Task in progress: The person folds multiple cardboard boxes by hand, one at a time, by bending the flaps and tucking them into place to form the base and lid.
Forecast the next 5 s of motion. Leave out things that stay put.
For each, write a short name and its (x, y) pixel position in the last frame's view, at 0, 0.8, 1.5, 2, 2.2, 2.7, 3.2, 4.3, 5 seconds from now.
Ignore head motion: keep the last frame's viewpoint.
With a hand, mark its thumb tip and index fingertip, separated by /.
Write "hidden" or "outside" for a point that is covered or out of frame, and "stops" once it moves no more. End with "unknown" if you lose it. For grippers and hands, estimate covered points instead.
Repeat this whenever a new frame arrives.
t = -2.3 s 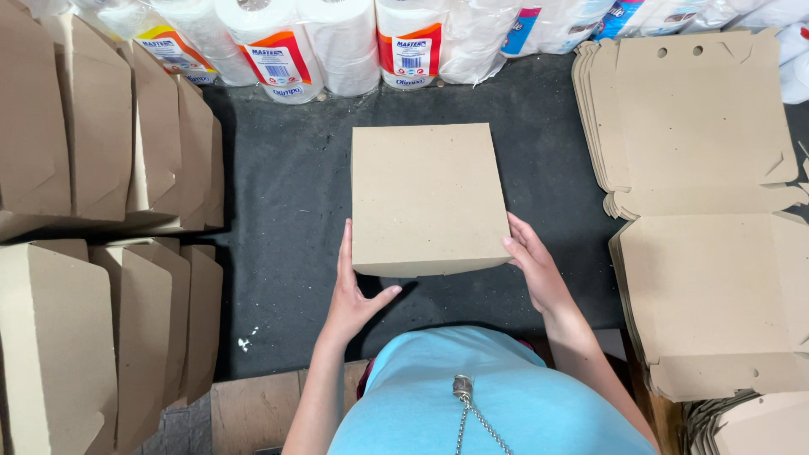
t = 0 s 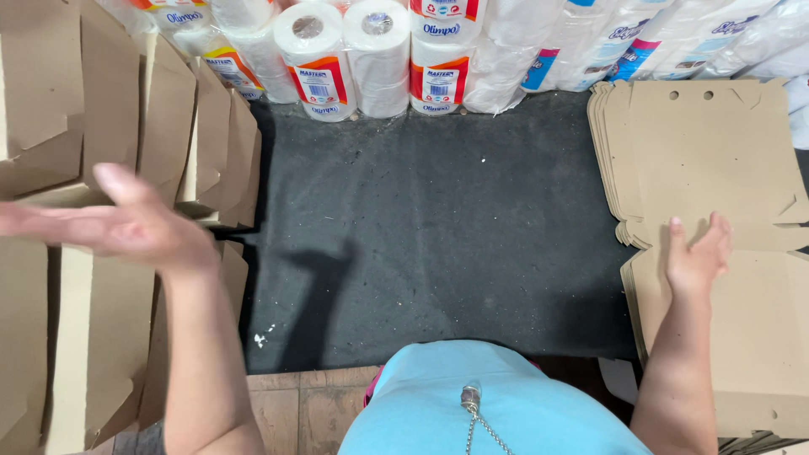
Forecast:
brown cardboard box: (718, 238) (719, 236) (621, 228) (560, 279) (570, 276) (565, 271) (503, 153) (452, 141) (448, 144)
right hand: (680, 223)/(718, 217) (639, 225)/(647, 215) (602, 284)/(581, 270) (739, 358)/(784, 379) (746, 400)/(751, 438) (773, 384)/(796, 399) (704, 124)/(722, 124) (548, 294)/(537, 264) (556, 290)/(539, 270)

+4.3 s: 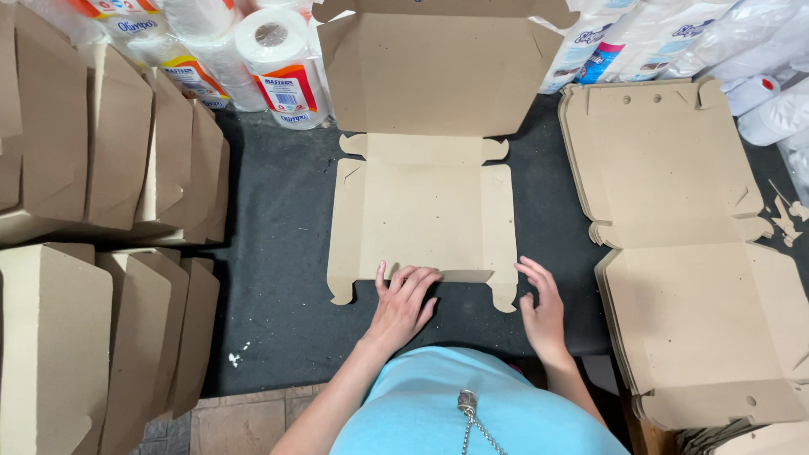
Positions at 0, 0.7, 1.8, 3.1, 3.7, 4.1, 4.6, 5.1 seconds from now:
brown cardboard box: (426, 148) (422, 150) (417, 162) stops
left hand: (434, 298)/(438, 276) (436, 288)/(443, 272) (434, 287)/(448, 270) (472, 261)/(464, 268) (457, 273)/(465, 263) (313, 310)/(325, 276) (347, 284)/(350, 279) (377, 270)/(383, 269)
right hand: (528, 297)/(516, 266) (536, 292)/(518, 272) (500, 270)/(509, 270) (498, 269)/(505, 267) (481, 271)/(483, 268) (483, 272)/(488, 269) (478, 268)/(481, 267) (476, 271)/(474, 267)

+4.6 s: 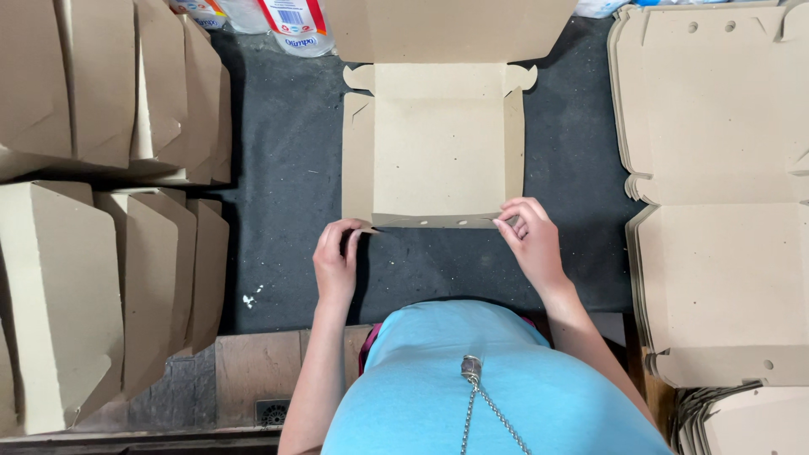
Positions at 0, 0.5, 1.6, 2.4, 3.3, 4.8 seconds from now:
brown cardboard box: (440, 95) (442, 93) (450, 96) (522, 120) (512, 123) (408, 150)
left hand: (358, 232)/(360, 228) (389, 218)/(395, 218) (464, 271)/(460, 232) (397, 191)/(413, 178) (402, 195)/(412, 166) (318, 221)/(325, 219)
right hand: (497, 220)/(500, 219) (495, 223)/(492, 219) (519, 162)/(581, 136) (523, 206)/(545, 189) (508, 182)/(498, 193) (575, 213)/(570, 203)

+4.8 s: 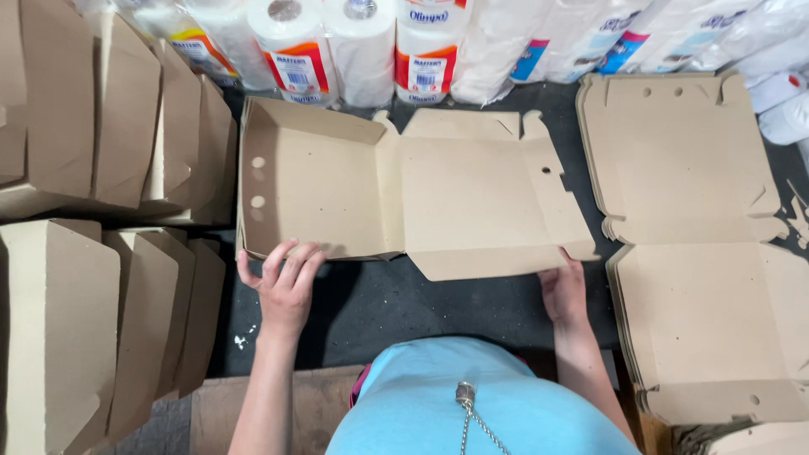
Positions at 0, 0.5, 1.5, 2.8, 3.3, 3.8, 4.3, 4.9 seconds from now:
brown cardboard box: (402, 190) (375, 185) (375, 176) (438, 208) (419, 120) (363, 178) (362, 192) (378, 189)
left hand: (317, 255)/(324, 252) (416, 272)/(424, 243) (426, 241)/(429, 237) (414, 95)/(427, 97) (234, 7)/outside (293, 264)/(273, 232) (358, 292)/(370, 283) (410, 286)/(403, 257)
right hand: (559, 249)/(554, 240) (541, 249)/(540, 225) (521, 240)/(523, 236) (611, 242)/(646, 186) (602, 233)/(614, 211) (451, 255)/(447, 226) (452, 246)/(453, 243) (462, 247)/(461, 243)

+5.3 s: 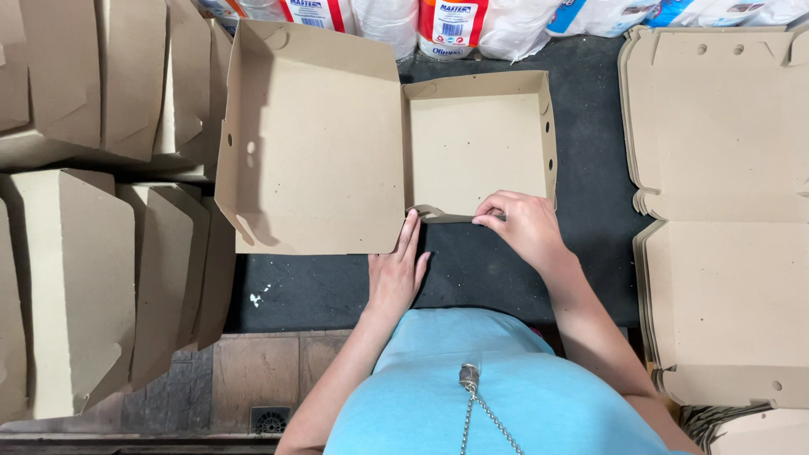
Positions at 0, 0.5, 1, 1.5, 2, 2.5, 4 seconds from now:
brown cardboard box: (399, 149) (521, 160) (532, 151) (536, 154) (532, 154) (529, 154) (474, 185)
left hand: (425, 251)/(420, 220) (394, 240)/(409, 234) (395, 240)/(403, 231) (357, 236)/(363, 239) (384, 233)/(382, 234) (393, 234)/(393, 235) (410, 259)/(380, 202)
right hand: (479, 221)/(479, 218) (613, 217)/(621, 230) (446, 241)/(431, 246) (461, 215)/(442, 220) (453, 228)/(436, 234) (450, 230)/(433, 237) (576, 224)/(562, 203)

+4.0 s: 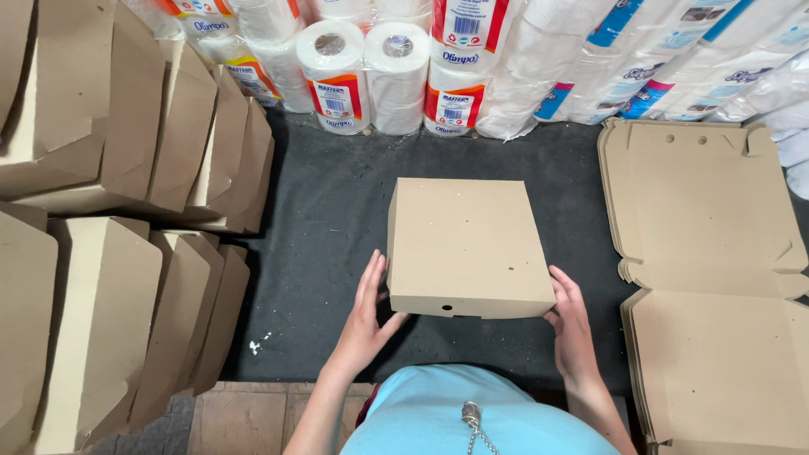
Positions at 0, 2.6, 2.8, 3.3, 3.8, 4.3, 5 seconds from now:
flat brown cardboard box blank: (714, 281) (714, 281) (714, 281) (718, 274) (728, 276) (606, 277) (573, 300)
left hand: (406, 312)/(382, 257) (146, 167)/(46, 173) (399, 226)/(368, 180) (446, 270)/(437, 237) (446, 273)/(437, 238) (423, 232)/(404, 195) (411, 238)/(423, 239)
right hand: (561, 288)/(550, 267) (612, 280)/(624, 256) (638, 276)/(660, 258) (627, 239)/(647, 233) (684, 227)/(675, 233) (578, 334)/(564, 328) (747, 389)/(756, 399)

